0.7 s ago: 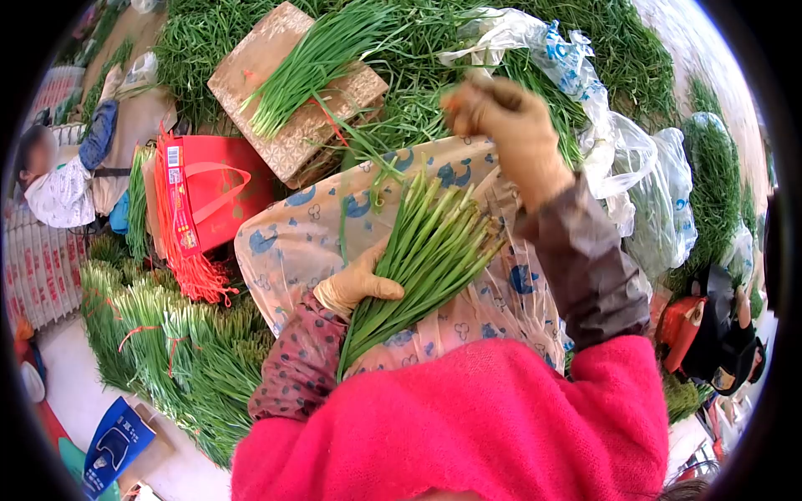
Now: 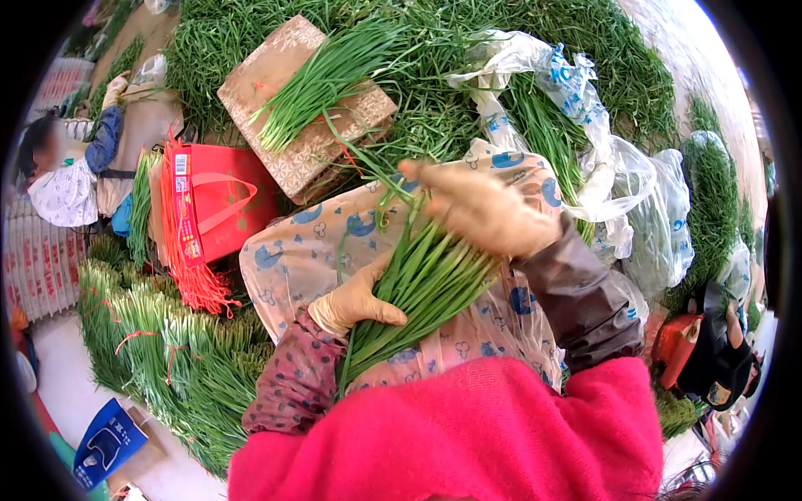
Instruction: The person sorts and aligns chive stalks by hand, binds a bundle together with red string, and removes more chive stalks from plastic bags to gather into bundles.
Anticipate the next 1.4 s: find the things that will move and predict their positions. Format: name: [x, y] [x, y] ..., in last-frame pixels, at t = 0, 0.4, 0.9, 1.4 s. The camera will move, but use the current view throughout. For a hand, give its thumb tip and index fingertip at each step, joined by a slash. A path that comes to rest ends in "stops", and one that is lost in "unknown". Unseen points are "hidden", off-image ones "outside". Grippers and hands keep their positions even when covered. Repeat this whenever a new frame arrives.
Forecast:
bunch of green chive stalks: [420, 288] [416, 280] [403, 298] [389, 285]
left hand: [409, 325]/[422, 247] [402, 332]/[407, 240] [403, 349]/[409, 262] [387, 311]/[392, 231]
right hand: [430, 207]/[411, 160] [526, 290]/[524, 198] [424, 274]/[406, 183] [413, 249]/[405, 183]

